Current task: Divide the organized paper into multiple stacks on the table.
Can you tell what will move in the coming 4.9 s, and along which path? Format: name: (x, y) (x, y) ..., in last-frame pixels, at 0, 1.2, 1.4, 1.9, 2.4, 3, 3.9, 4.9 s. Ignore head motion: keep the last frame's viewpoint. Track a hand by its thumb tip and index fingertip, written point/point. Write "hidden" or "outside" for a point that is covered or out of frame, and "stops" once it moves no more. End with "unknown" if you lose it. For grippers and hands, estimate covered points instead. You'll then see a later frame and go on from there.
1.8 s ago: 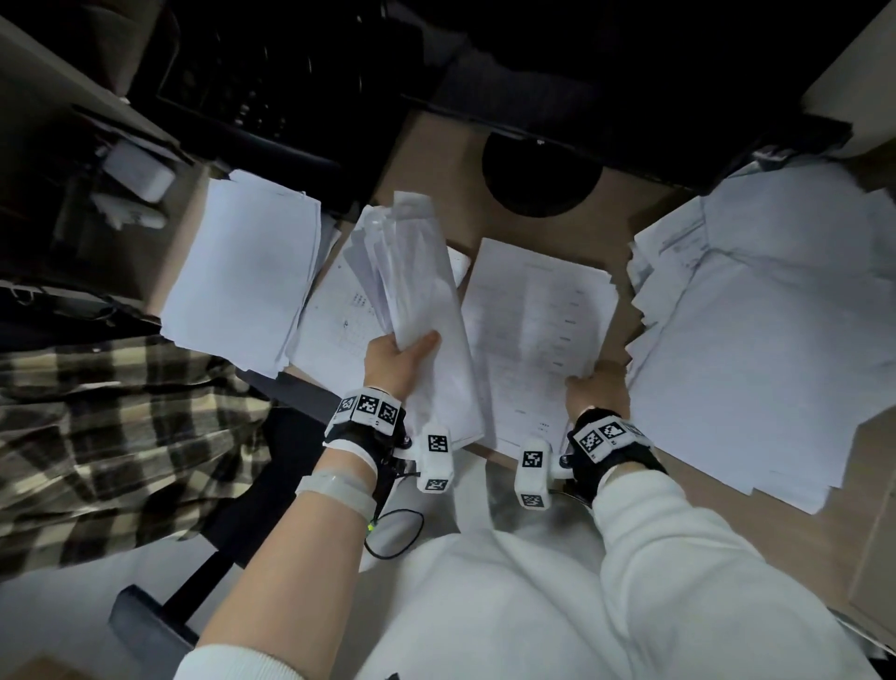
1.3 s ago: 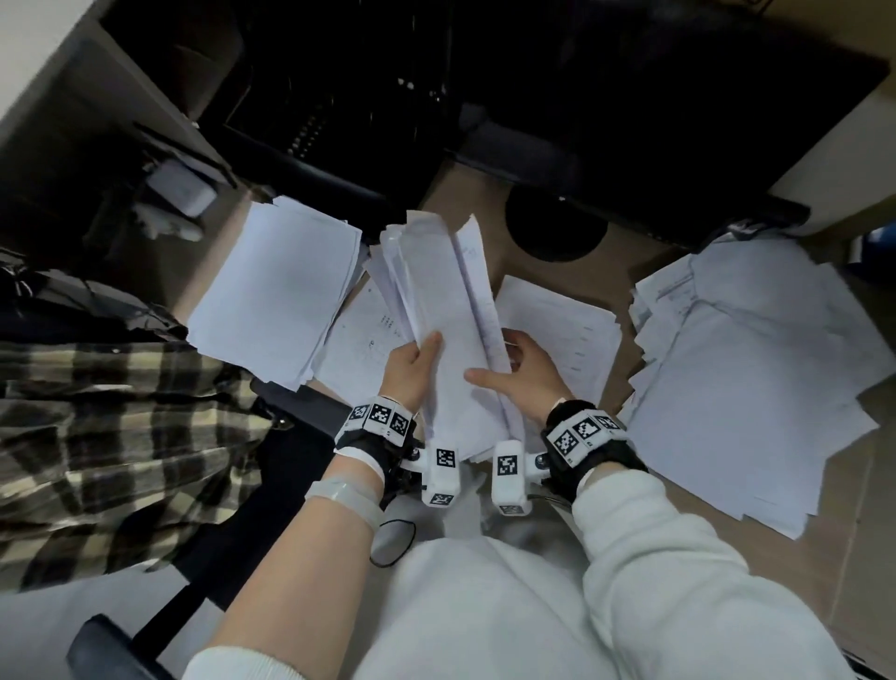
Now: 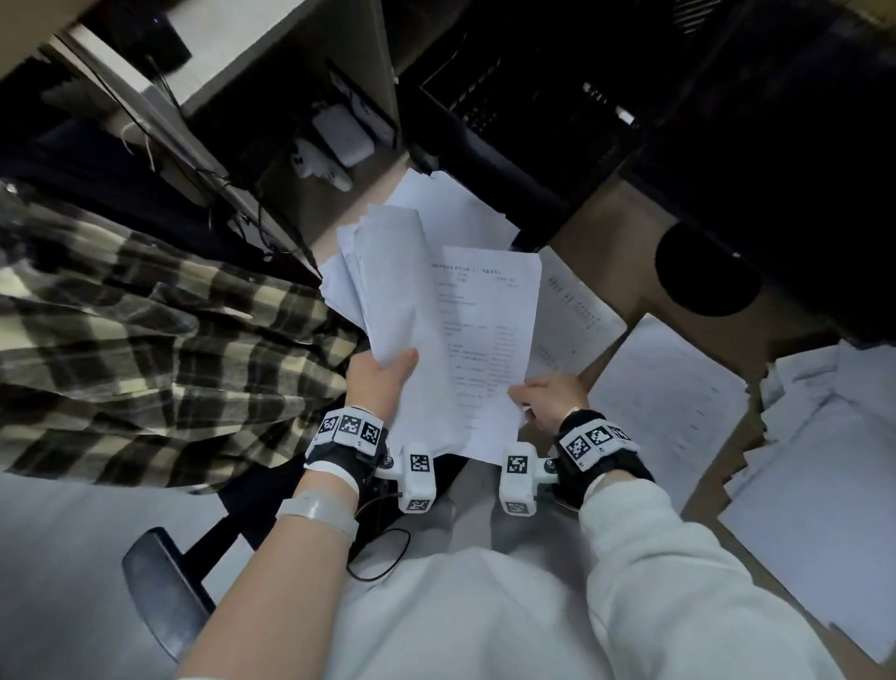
bundle of white papers: (403, 322) (414, 304) (424, 310) (444, 310) (461, 302) (483, 303) (610, 383) (606, 367)
sheet with heading and text columns: (483, 351) (549, 325) (543, 328) (694, 437) stops
sheet with printed table: hidden hidden hidden hidden hidden hidden (641, 393) (661, 408)
left hand: (414, 357)/(414, 352) (429, 328)/(425, 326) (430, 323)/(433, 328) (430, 314)/(455, 328) (449, 303)/(466, 326) (514, 320)/(514, 327) (602, 417)/(602, 419) (614, 408)/(595, 413)
right hand: (512, 390)/(512, 394) (541, 397)/(544, 405) (545, 391)/(559, 395) (454, 375)/(474, 312) (464, 383)/(489, 315) (504, 350)/(501, 311) (699, 437)/(693, 439) (682, 447)/(695, 435)

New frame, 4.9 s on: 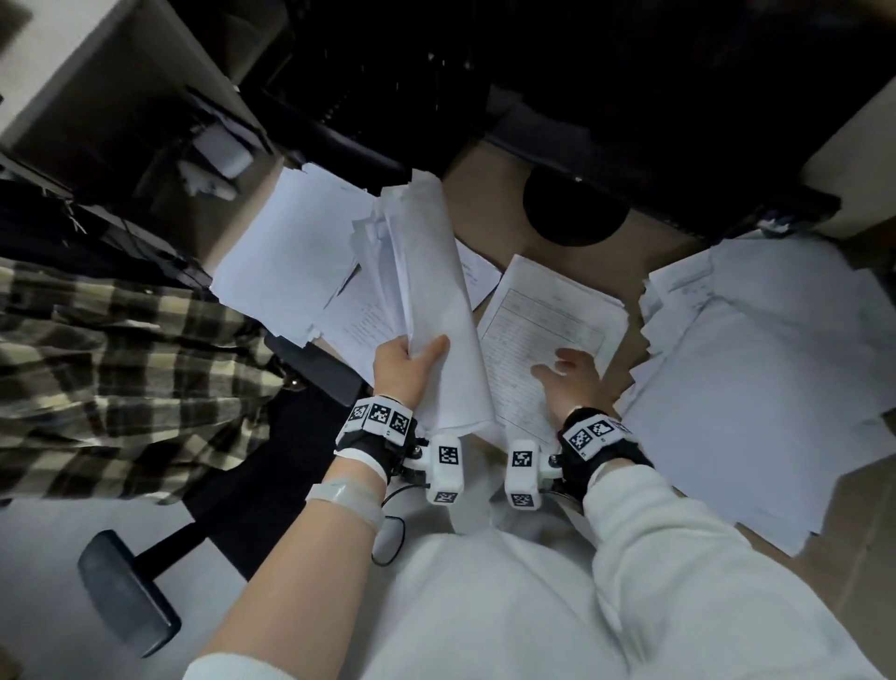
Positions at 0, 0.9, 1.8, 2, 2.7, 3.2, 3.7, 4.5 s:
bundle of white papers: (431, 301) (407, 250) (359, 287) (293, 291) (206, 236) (233, 224) (262, 235) (217, 225)
sheet with printed table: (546, 344) (561, 322) stops
blank white sheet: hidden hidden (442, 286) (364, 291) (290, 242) (318, 219) (310, 216) (294, 212)
sheet with printed paragraphs: hidden hidden (367, 277) (302, 284) (219, 234) (249, 227) (272, 234) (229, 223)
left hand: (443, 337)/(434, 347) (438, 278)/(439, 304) (369, 327)/(372, 324) (301, 330)/(305, 328) (221, 272)/(230, 276) (247, 252)/(251, 264) (264, 259)/(265, 271) (229, 257)/(236, 262)
right hand: (534, 367)/(554, 357) (436, 318)/(434, 275) (487, 309)/(495, 331) (410, 326)/(426, 343) (335, 279)/(333, 286) (326, 264)/(329, 272) (328, 242)/(337, 234) (312, 267)/(323, 272)

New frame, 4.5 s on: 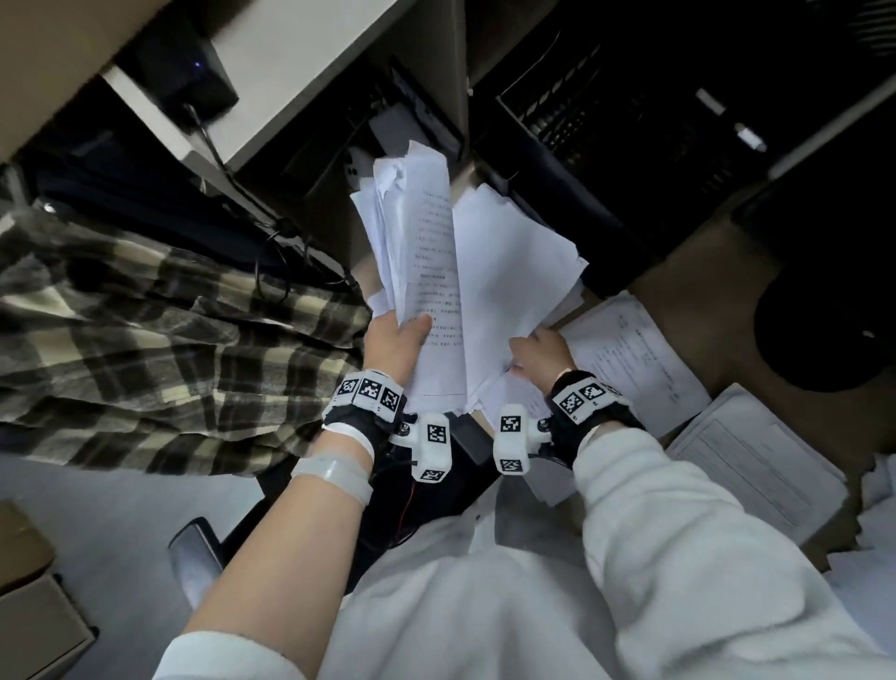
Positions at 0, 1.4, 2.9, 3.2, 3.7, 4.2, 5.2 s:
bundle of white papers: (420, 273) (649, 464) (658, 402) (670, 394) (583, 417) (487, 353) (571, 395)
blank white sheet: (507, 273) (460, 322) stops
sheet with printed paragraphs: (434, 273) (628, 386) (652, 359) (665, 368) (591, 392) (686, 427) (539, 422)
sheet with warning symbols and pictures: hidden hidden hidden hidden hidden (503, 352) (585, 373)
left hand: (428, 319)/(427, 319) (688, 503)/(672, 500) (656, 430)/(646, 423) (653, 444)/(643, 438) (574, 463)/(570, 465) (494, 393)/(489, 396) (566, 414)/(574, 428)
right hand: (511, 346)/(518, 349) (680, 512)/(674, 472) (697, 490)/(667, 447) (769, 466)/(781, 416) (671, 441)/(635, 435) (699, 486)/(699, 492) (607, 457)/(628, 405)

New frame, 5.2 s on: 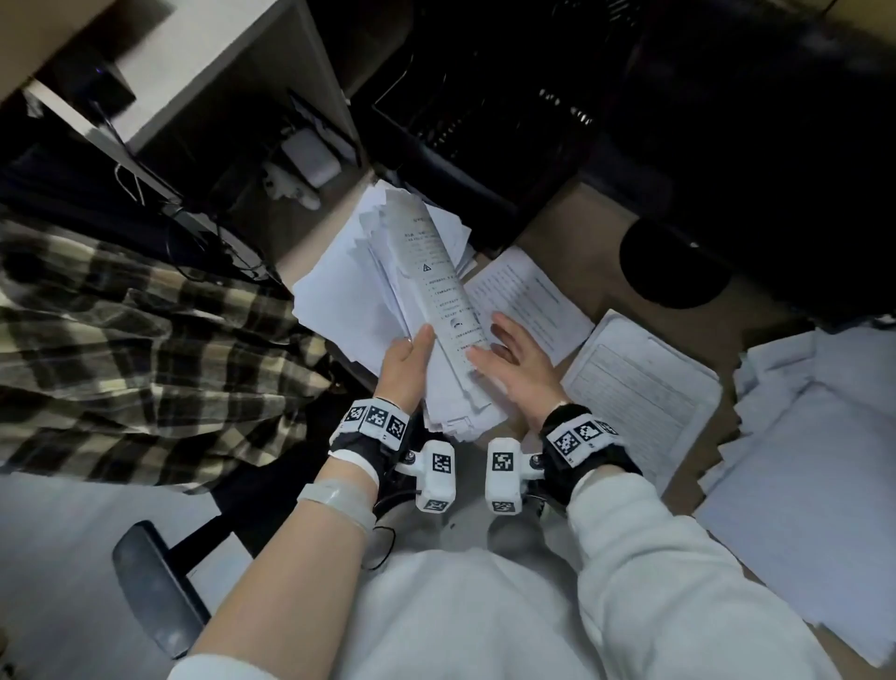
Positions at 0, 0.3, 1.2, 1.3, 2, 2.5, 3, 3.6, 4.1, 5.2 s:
bundle of white papers: (434, 308) (488, 325) (503, 377) (504, 386) (567, 393) (495, 357) (405, 304) (367, 287) (368, 284) (464, 339)
sheet with warning symbols and pictures: (441, 287) (484, 294) (568, 323) (573, 328) (612, 321) (563, 310) (509, 342) (545, 343) (507, 341) (551, 316)
left hand: (430, 323)/(446, 341) (477, 349)/(490, 371) (496, 432)/(497, 421) (502, 443)/(501, 436) (567, 439)/(566, 458) (518, 393)/(514, 419) (418, 366)/(414, 368) (368, 334)/(369, 344) (368, 329)/(370, 336) (479, 366)/(484, 375)
right hand: (466, 351)/(491, 318) (499, 405)/(524, 352) (551, 450)/(549, 461) (548, 462)/(550, 478) (709, 447)/(709, 446) (521, 450)/(524, 432) (481, 353)/(546, 346) (536, 379)/(539, 383) (501, 370)/(523, 377) (493, 385)/(488, 380)

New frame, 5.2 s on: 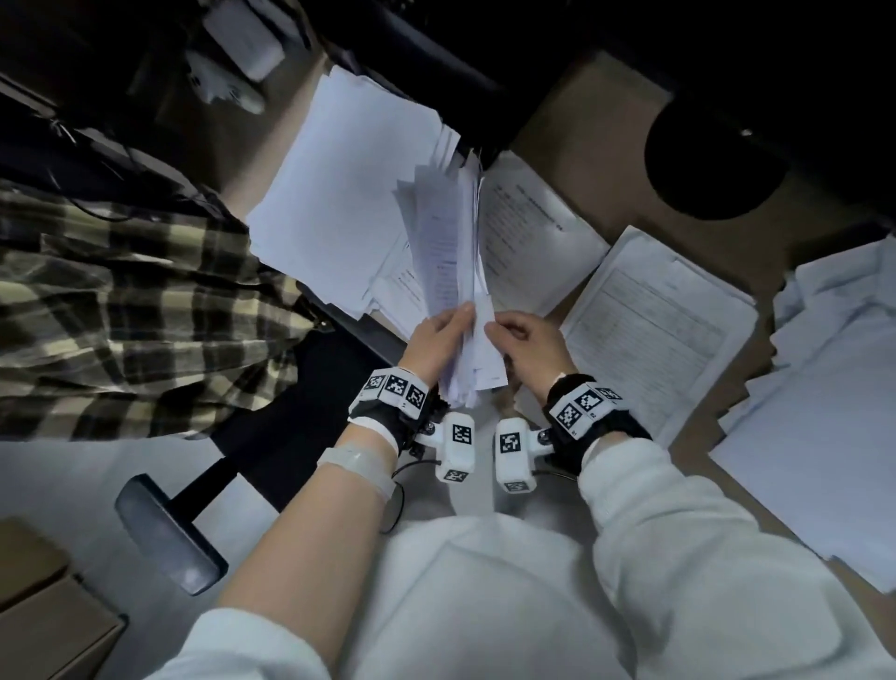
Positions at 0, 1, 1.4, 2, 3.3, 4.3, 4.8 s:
bundle of white papers: (452, 273) (458, 262) (359, 235) (181, 210) (378, 229) (500, 268) (398, 216)
blank white sheet: (484, 301) (529, 274) (465, 251) (348, 189) (288, 231) stops
left hand: (471, 306)/(478, 316) (456, 317)/(453, 333) (375, 302)/(365, 325) (228, 282)/(235, 301) (360, 253)/(395, 277) (494, 273)/(512, 310) (422, 294)/(425, 289)
right hand: (489, 327)/(483, 321) (551, 323)/(537, 318) (505, 305)/(505, 314) (408, 251)/(412, 273) (387, 334)/(424, 235) (517, 360)/(522, 307) (599, 282)/(601, 266)

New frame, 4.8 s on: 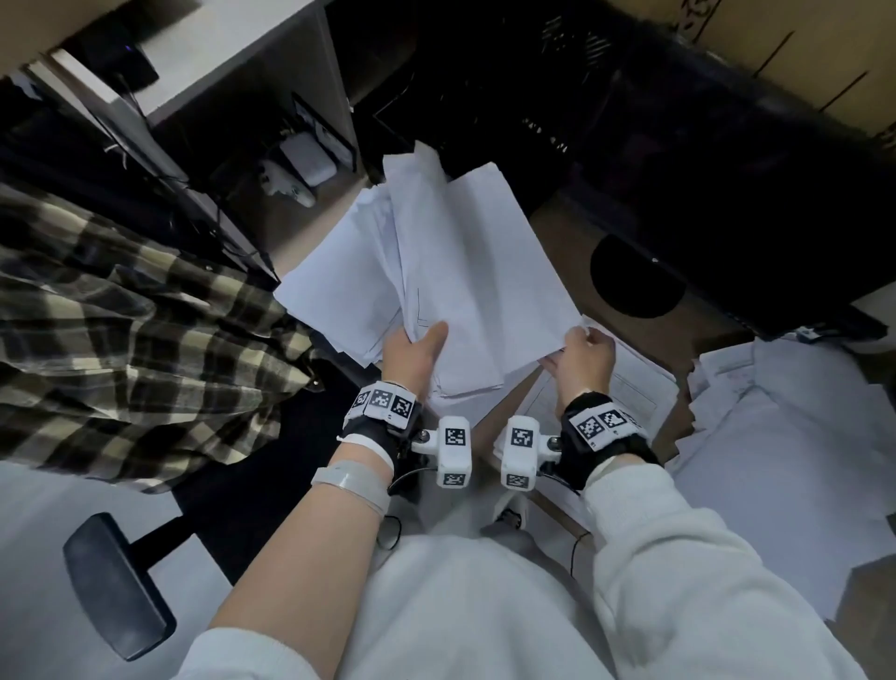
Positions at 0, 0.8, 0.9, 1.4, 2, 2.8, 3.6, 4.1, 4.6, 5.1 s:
bundle of white papers: (437, 273) (401, 312) (389, 311) (288, 257) (289, 242) (466, 277) (414, 270) (255, 284) (268, 272) (401, 263)
blank white sheet: (507, 266) (479, 319) (468, 323) (425, 264) (395, 259) (340, 281) (340, 281) hidden hidden hidden
blank white sheet: hidden hidden hidden hidden hidden (496, 258) (494, 288) (370, 280) (348, 249) (323, 263)
left hand: (446, 328)/(447, 327) (410, 378)/(411, 381) (397, 375)/(400, 375) (302, 325)/(303, 339) (300, 307)/(303, 313) (487, 322)/(482, 326) (427, 311)/(426, 310) (262, 328)/(265, 323) (272, 318)/(272, 313) (378, 271)/(408, 292)
right hand: (568, 332)/(568, 325) (527, 367)/(526, 377) (516, 364)/(513, 372) (442, 321)/(442, 336) (385, 310)/(399, 311) (491, 321)/(502, 286) (514, 319)/(511, 336) (417, 340)/(414, 352) (364, 310)/(388, 301) (404, 349)/(425, 273)

